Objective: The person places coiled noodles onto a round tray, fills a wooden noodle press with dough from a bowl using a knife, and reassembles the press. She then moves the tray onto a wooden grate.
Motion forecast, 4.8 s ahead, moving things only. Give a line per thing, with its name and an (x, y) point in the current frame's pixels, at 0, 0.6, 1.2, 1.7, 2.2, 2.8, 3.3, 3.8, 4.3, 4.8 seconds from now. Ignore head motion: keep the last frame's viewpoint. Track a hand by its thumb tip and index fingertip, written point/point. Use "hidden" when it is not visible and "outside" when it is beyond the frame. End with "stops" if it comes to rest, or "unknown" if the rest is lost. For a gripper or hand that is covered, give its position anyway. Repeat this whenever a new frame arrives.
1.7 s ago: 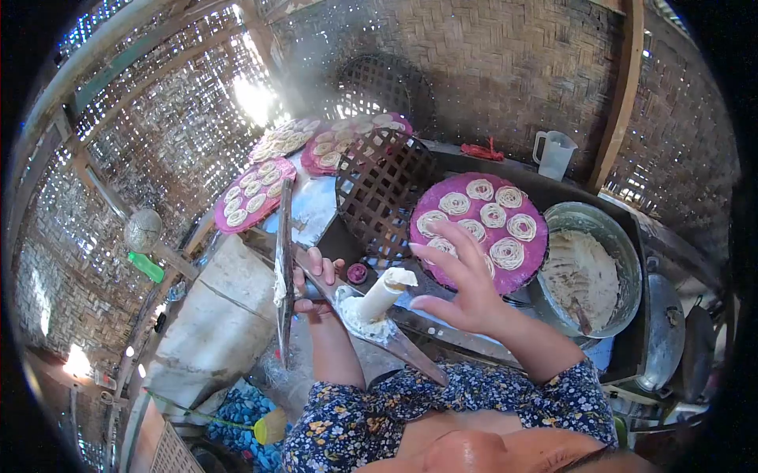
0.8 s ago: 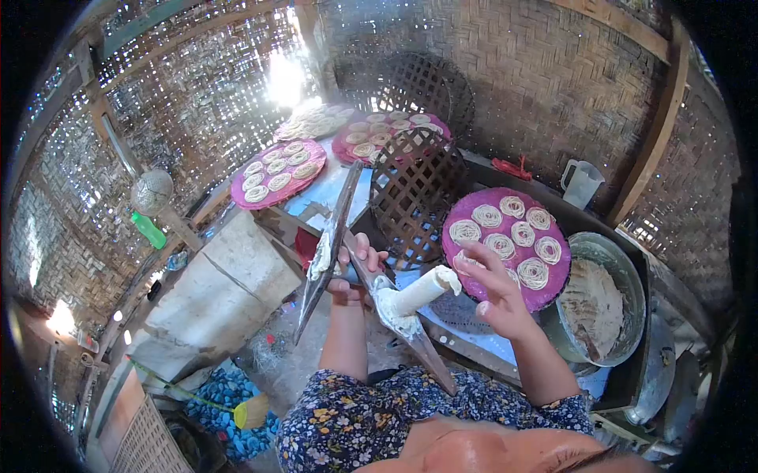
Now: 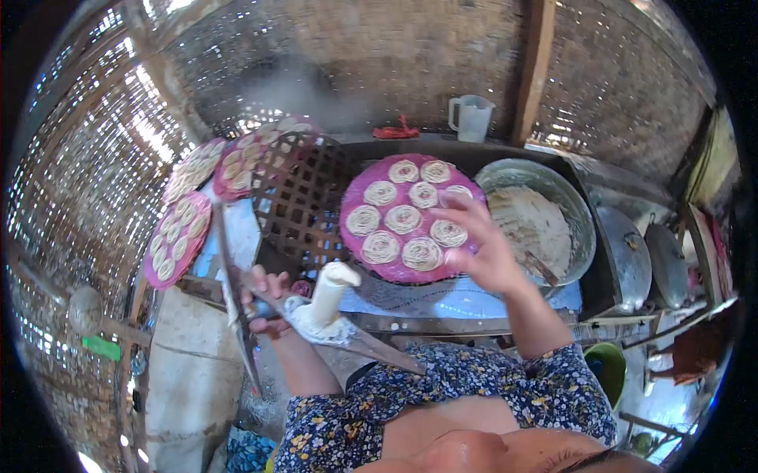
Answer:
wooden noodle press mould with metal cylinder: (237, 302) (262, 295) (284, 280) (294, 253) (318, 232) (314, 239) (312, 235) (389, 173) (537, 195) (525, 196)
wooden press handle with white plunger: (320, 319) (328, 314) (352, 281) (355, 277) (372, 266) (374, 270) (375, 266) (459, 216) (526, 165) (511, 228)
wooden-handled knife: (540, 267) (556, 252) (567, 215) (576, 235) (558, 263) (555, 265) (550, 249) (573, 225) (590, 200) (580, 184)
left hand: (267, 326)/(247, 300) (289, 312)/(259, 285) (310, 299)/(284, 269) (315, 275)/(288, 249) (335, 261)/(313, 230) (335, 272)/(317, 238) (331, 273)/(317, 233) (417, 208)/(405, 180) (548, 200)/(541, 177) (531, 200)/(526, 187)
right hand: (441, 264)/(437, 218) (577, 262)/(572, 254) (580, 222)/(579, 218) (591, 237)/(588, 237) (575, 270)/(566, 267) (568, 269)/(561, 269) (560, 250)/(563, 256) (591, 237)/(581, 229) (611, 209)/(600, 200) (596, 194)/(591, 179)

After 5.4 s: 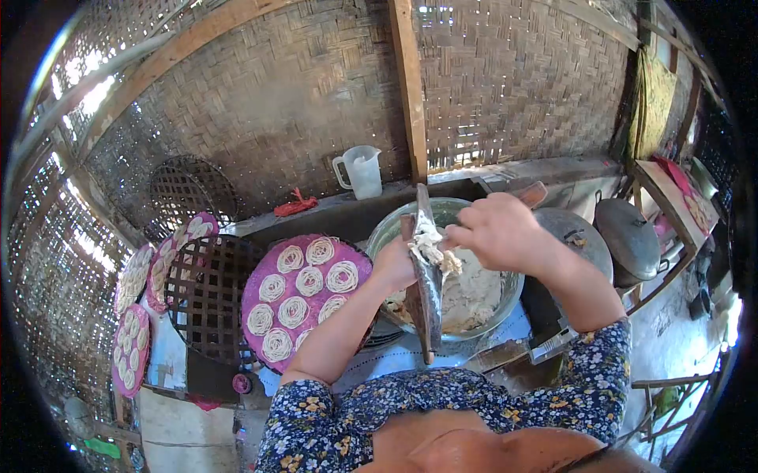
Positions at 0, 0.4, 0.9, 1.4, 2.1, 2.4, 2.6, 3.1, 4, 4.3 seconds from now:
wooden noodle press mould with metal cylinder: (426, 254) (389, 248) (394, 245) (417, 253) (405, 249) (419, 253) (397, 244) (391, 230) (408, 236) (388, 227)
wooden press handle with white plunger: (417, 302) (412, 295) (417, 296) (421, 324) (424, 304) (418, 318) (421, 301) (420, 286) stops
wooden-handled knife: (452, 239) (460, 218) (467, 234) (508, 202) (467, 222) (450, 236) (465, 223) (442, 246) (459, 231) (462, 240)
left hand: (434, 258)/(429, 242) (404, 246)/(409, 234) (405, 246)/(405, 236) (426, 258)/(419, 249) (420, 250)/(423, 241) (431, 257)/(424, 247) (410, 240)/(416, 235) (398, 230)/(403, 225) (422, 258)/(426, 221) (410, 250)/(410, 214)
right hand: (468, 245)/(465, 237) (483, 233)/(490, 216) (489, 244)/(489, 238) (452, 250)/(455, 243) (495, 220)/(501, 208) (464, 248)/(458, 241) (502, 223)/(502, 209) (468, 260)/(473, 253) (477, 249)/(482, 243) (476, 263)/(476, 256)

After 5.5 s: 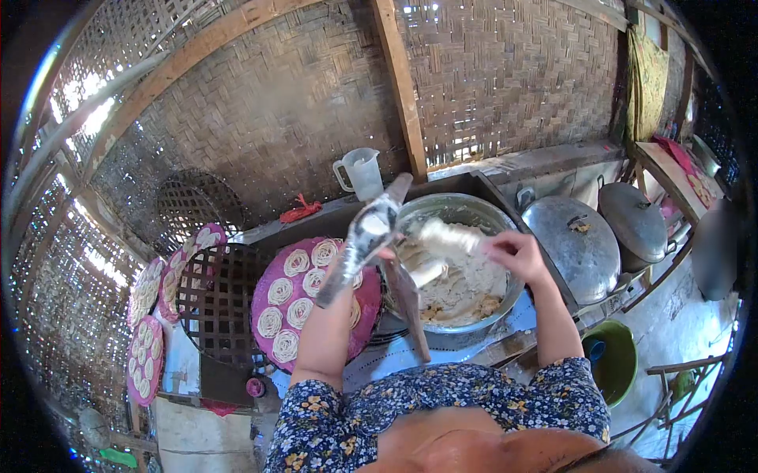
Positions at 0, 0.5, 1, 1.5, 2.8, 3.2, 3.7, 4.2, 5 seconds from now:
wooden noodle press mould with metal cylinder: (372, 231) (325, 228) (304, 227) (450, 293) (295, 257) (294, 244) (308, 243) (308, 245) (321, 226)
wooden press handle with white plunger: (405, 287) (375, 291) (383, 255) (424, 228) (385, 249) (338, 316) (348, 315) (346, 315) (398, 292)
wooden-handled knife: (464, 240) (424, 270) (431, 289) (444, 264) (472, 247) (399, 292) (407, 299) (400, 325) (479, 295)
left hand: (395, 252)/(392, 216) (328, 256)/(331, 237) (331, 240)/(324, 220) (436, 277)/(441, 269) (346, 254)/(321, 223) (301, 280)/(294, 261) (314, 281)/(305, 261) (315, 282)/(309, 263) (343, 265)/(335, 236)
right hand: (490, 254)/(488, 245) (437, 277)/(437, 269) (464, 298)/(461, 292) (469, 286)/(468, 285) (502, 278)/(503, 271) (439, 300)/(436, 288) (450, 301)/(454, 289) (447, 323)/(448, 308) (446, 267)/(376, 284)

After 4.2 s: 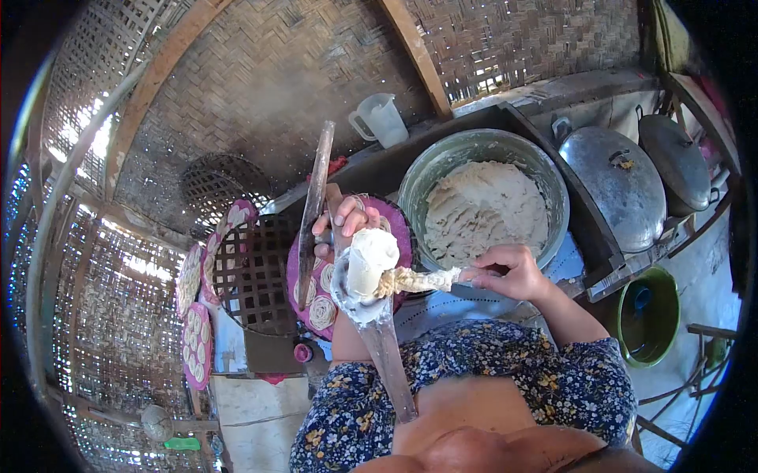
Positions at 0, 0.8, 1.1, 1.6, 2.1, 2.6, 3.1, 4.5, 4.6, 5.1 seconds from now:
wooden noodle press mould with metal cylinder: (314, 216) (313, 200) (318, 233) (292, 307) (254, 353) (272, 333) (355, 260) (305, 405) (315, 413) (348, 360)
wooden press handle with white plunger: (364, 286) (394, 277) (401, 289) (500, 161) (473, 178) (490, 159) (403, 222) (277, 406) (287, 408) (324, 358)
wooden-handled knife: (436, 279) (518, 240) stops
left hand: (327, 254)/(317, 236) (347, 237)/(334, 206) (367, 264)/(349, 242) (305, 308)/(313, 263) (276, 341)/(264, 304) (287, 324)/(278, 292) (370, 274)/(356, 258) (325, 402)/(315, 403) (333, 411)/(323, 414) (363, 364)/(361, 366)
right hand: (477, 284)/(478, 267) (468, 225)/(383, 257) (456, 229)/(395, 263) (496, 160)/(495, 156) (479, 203)/(488, 162) (476, 168)/(496, 141) (411, 276)/(413, 171) (361, 413)/(337, 349) (362, 410)/(342, 357) (369, 423)/(344, 401)

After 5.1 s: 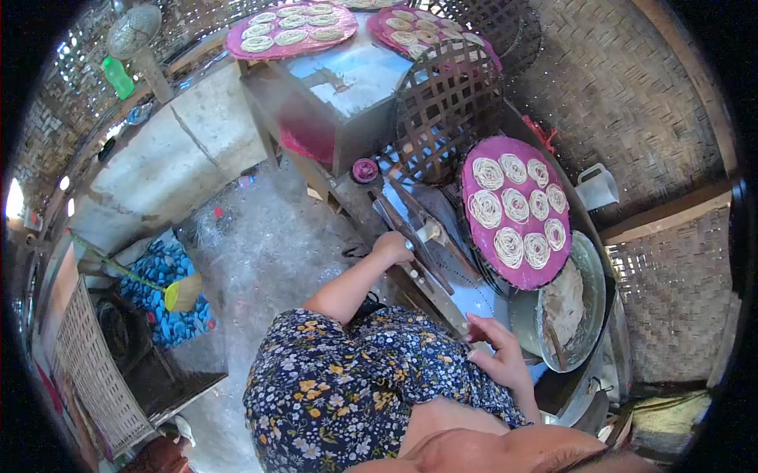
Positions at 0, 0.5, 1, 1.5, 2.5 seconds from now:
wooden noodle press mould with metal cylinder: (410, 241) (421, 226) (427, 232) stops
wooden press handle with white plunger: (434, 229) (455, 214) (464, 213) stops
round woven wooden grate: (448, 112) (448, 112) (451, 105) (473, 100) (435, 57)
left hand: (411, 259)/(398, 252) (418, 242)/(402, 224) (418, 136)/(411, 134) (429, 129)/(425, 126) (354, 124)/(348, 119)
right hand: (468, 356)/(471, 314) (488, 356)/(500, 329) (496, 350)/(501, 338) (504, 344)/(508, 332) (528, 300)/(534, 276)

